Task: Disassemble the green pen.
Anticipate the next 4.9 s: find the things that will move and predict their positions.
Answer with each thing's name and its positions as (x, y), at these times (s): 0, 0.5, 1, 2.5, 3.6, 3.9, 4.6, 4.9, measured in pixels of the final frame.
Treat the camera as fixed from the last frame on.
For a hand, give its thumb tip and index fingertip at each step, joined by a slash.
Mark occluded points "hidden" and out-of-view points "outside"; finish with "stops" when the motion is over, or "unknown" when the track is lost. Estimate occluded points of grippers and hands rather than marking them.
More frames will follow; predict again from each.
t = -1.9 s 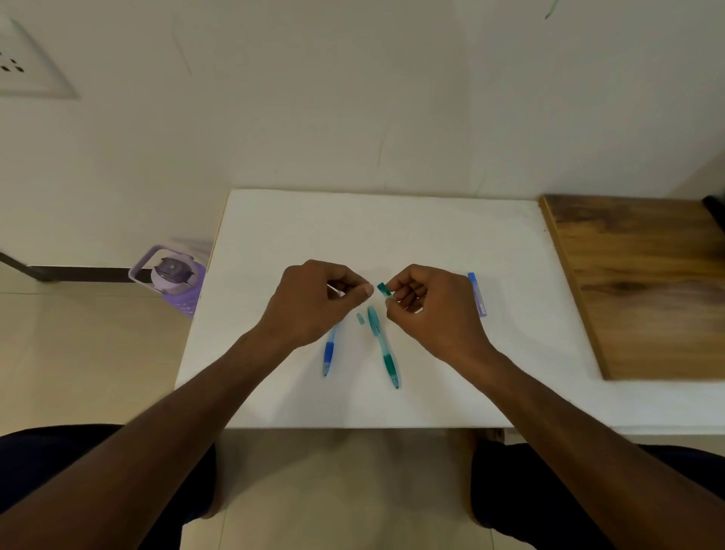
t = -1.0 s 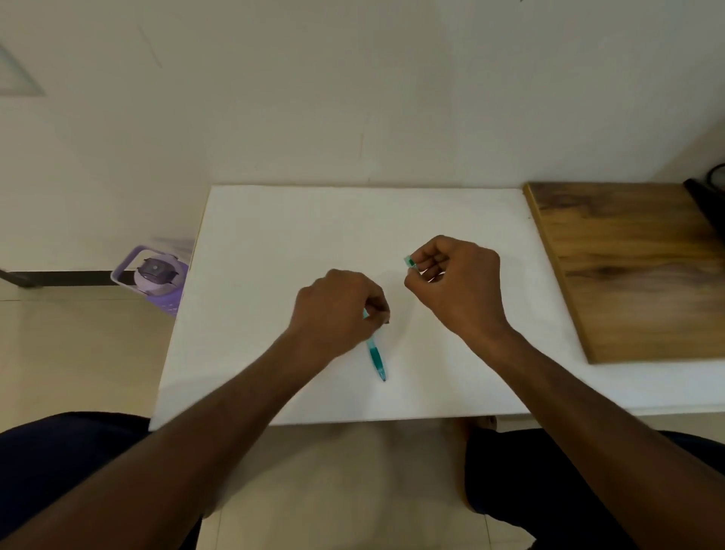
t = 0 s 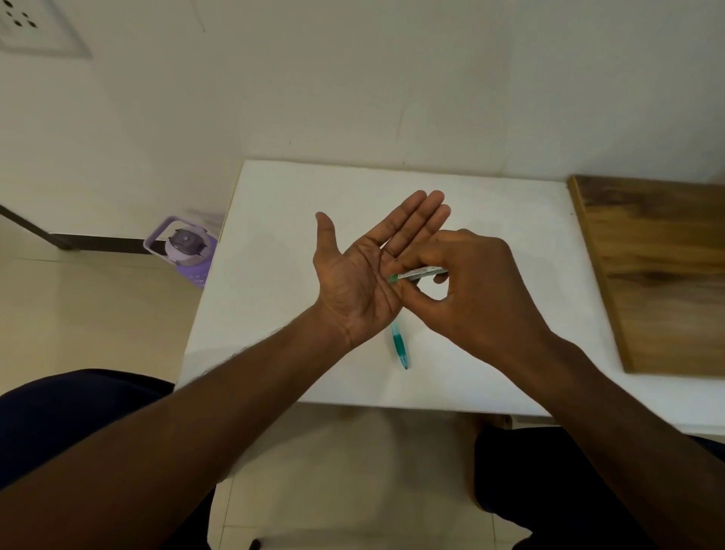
green mechanical pen: (398, 336) (398, 336) (398, 336) (387, 312) (405, 314) (403, 308) (343, 235) (323, 258)
translucent green lead case: (419, 273) (432, 265) (444, 252) hidden hidden hidden hidden hidden
left hand: (326, 204)/(427, 203) (361, 200)/(413, 218) (390, 236)/(400, 243) (342, 230)/(342, 242) (361, 240)/(358, 252) (375, 263)/(372, 267) (326, 201)/(335, 198) (335, 213)/(338, 216)
right hand: (391, 281)/(397, 260) (407, 263)/(411, 254) (423, 248)/(425, 236) (369, 304)/(382, 283) (390, 288)/(388, 281) (389, 286)/(387, 277) (381, 250)/(380, 244) (377, 267)/(377, 263)

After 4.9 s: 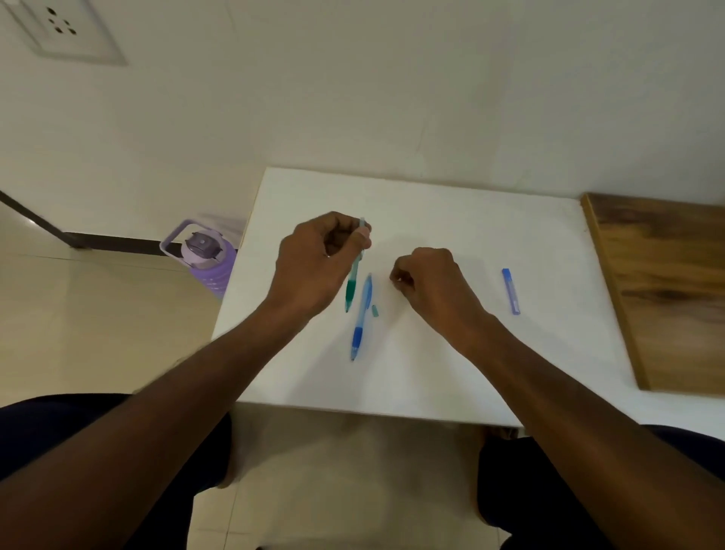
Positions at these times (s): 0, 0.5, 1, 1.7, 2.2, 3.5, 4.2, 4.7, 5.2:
green mechanical pen: (355, 268) (361, 264) (372, 266) (373, 278) (376, 280) (365, 263) (373, 263) (377, 265) (395, 300)
small translucent green pen end cap: (375, 311) (375, 311) (375, 311) (375, 311) (375, 311) (391, 246) (398, 250) (401, 249) (408, 252)
tiny white pen eraser: (401, 271) (412, 248) (414, 248) (412, 265) hidden hidden hidden hidden hidden
left hand: (361, 223)/(363, 226) (393, 248)/(394, 249) (404, 252)/(402, 249) (411, 274)/(412, 264) (414, 276)/(414, 261) (385, 245)/(387, 243) (395, 250)/(393, 245) (396, 251)/(394, 244) (420, 271)/(399, 265)
right hand: (395, 277)/(394, 272) (417, 245)/(420, 239) (422, 248)/(417, 242) (419, 266)/(416, 265) (427, 270)/(416, 271) (409, 241)/(409, 233) (412, 244)/(411, 235) (409, 248)/(408, 245) (411, 253)/(409, 242)

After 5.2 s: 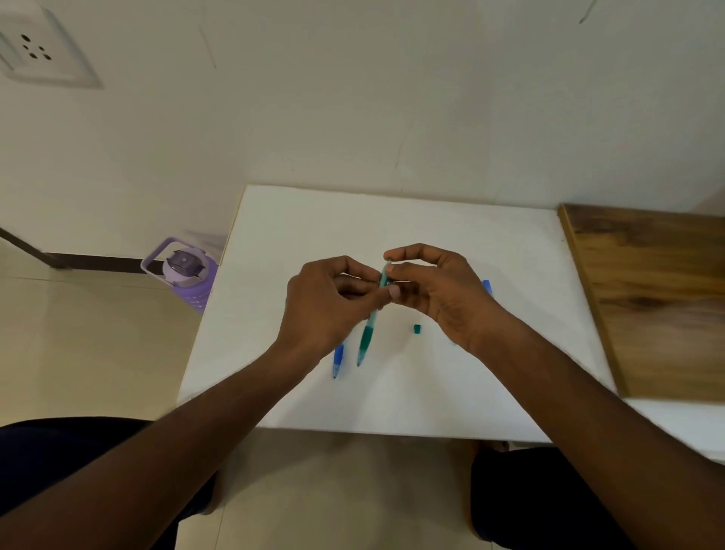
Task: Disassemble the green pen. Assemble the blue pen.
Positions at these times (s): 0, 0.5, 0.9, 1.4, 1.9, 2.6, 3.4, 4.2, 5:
green mechanical pen: (373, 316) (372, 349) (373, 344) (374, 338) stops
blue mechanical pen: (340, 348) (340, 348) (340, 348) (340, 348) (340, 348) (340, 348) (341, 333) (411, 256) (431, 271)
translucent green lead case: (447, 328) (447, 326) (448, 324) (425, 307) (399, 315) (407, 325) (434, 312) (430, 334) (430, 334)
small dark green lead case cap: (417, 329) (417, 329) (419, 327) (401, 313) (380, 297) (390, 304) (434, 291) hidden hidden
left hand: (397, 287)/(376, 281) (390, 323)/(388, 316) (424, 322)/(420, 310) (397, 276)/(390, 269) (375, 291)/(374, 283) (385, 304)/(385, 294) (355, 319)/(329, 321) (379, 294)/(375, 291) (343, 313)/(335, 270)
right hand: (389, 269)/(386, 258) (387, 289)/(396, 282) (431, 307)/(450, 296) (407, 297)/(412, 295) (382, 305)/(386, 303) (385, 316)/(389, 311) (418, 284)/(447, 309) (426, 210)/(402, 223) (444, 206)/(436, 252)

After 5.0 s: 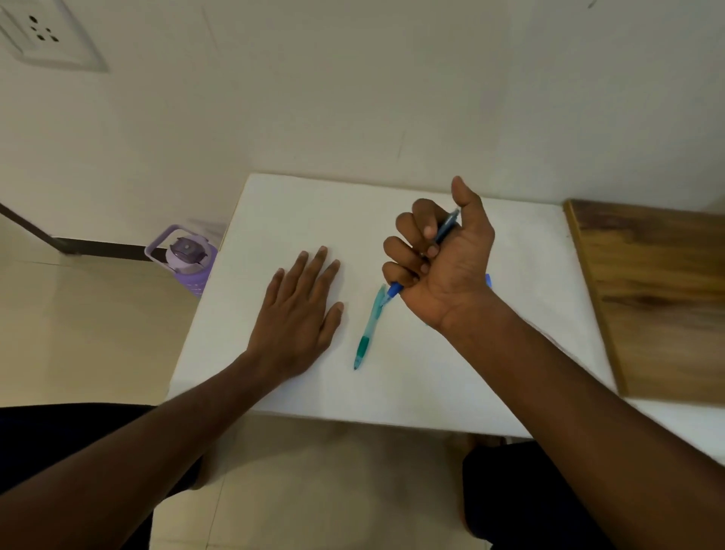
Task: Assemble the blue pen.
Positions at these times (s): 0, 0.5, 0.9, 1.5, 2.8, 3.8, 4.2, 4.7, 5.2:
left hand: (340, 302)/(333, 259) (343, 302)/(335, 258) (343, 304)/(333, 260) (345, 303)/(336, 257) (352, 307)/(339, 256) (354, 310)/(339, 255) stops
right hand: (441, 193)/(431, 239) (439, 188)/(433, 228) (454, 184)/(436, 230) (444, 187)/(430, 232) (429, 194)/(408, 215) (428, 200)/(413, 212) (441, 184)/(409, 201) (427, 193)/(403, 210) (429, 192)/(398, 210)

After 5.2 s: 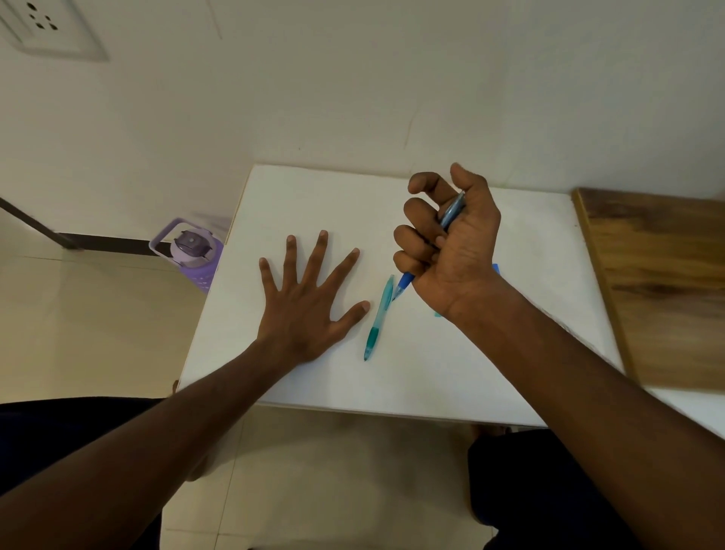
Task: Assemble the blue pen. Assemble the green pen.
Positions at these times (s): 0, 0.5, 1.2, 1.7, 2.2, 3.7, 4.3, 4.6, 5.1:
blue mechanical pen: (429, 246) (432, 241) (436, 241) (431, 244) (431, 244) (455, 235) (436, 259) (414, 278) (407, 256)
left hand: (366, 302)/(349, 246) (365, 302)/(349, 246) (364, 302)/(350, 247) (365, 303)/(349, 246) (365, 302)/(350, 246) (329, 260)/(398, 282) (402, 280)/(408, 295) (406, 302)/(400, 313) (395, 279)/(386, 293)
right hand: (442, 180)/(411, 198) (448, 177)/(431, 207) (462, 177)/(431, 195) (452, 183)/(426, 198) (452, 186)/(428, 195) (482, 187)/(463, 183) (446, 195)/(447, 226) (421, 207)/(408, 244) (394, 248)/(402, 254)

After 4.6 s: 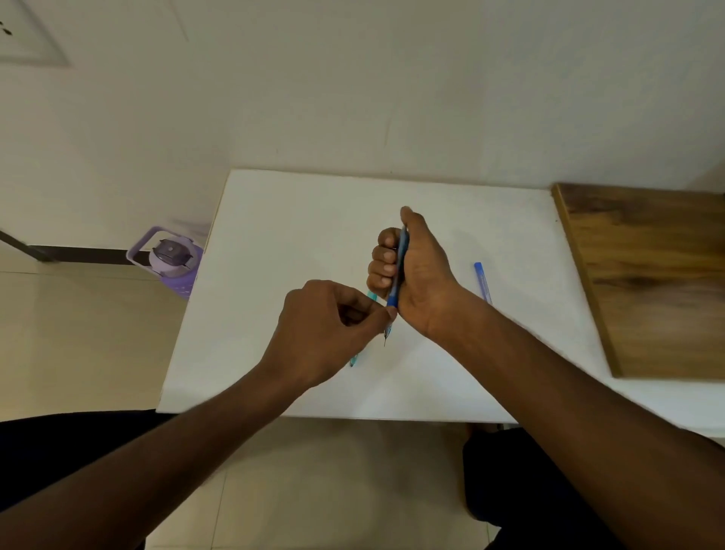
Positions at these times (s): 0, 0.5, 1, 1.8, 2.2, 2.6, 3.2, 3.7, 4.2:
green mechanical pen: (364, 324) (364, 324) (364, 310) (382, 263) (395, 228) (396, 226) (405, 240) (419, 236) (419, 233)
blue mechanical pen: (395, 282) (388, 259) (399, 304) (393, 311) stops
left hand: (390, 307)/(383, 318) (378, 283)/(369, 298) (367, 321)/(347, 326) (381, 277)/(374, 278) (372, 275)/(364, 264) (374, 280)/(366, 276) (380, 297)/(369, 285) (382, 288)/(376, 290) (385, 291)/(380, 293)
right hand: (401, 209)/(388, 247) (376, 252)/(385, 256) (380, 300)/(406, 276) (384, 216)/(371, 238) (397, 196)/(374, 207) (411, 168)/(392, 197) (420, 179)/(412, 220) (433, 176)/(439, 218) (427, 171)/(437, 217)

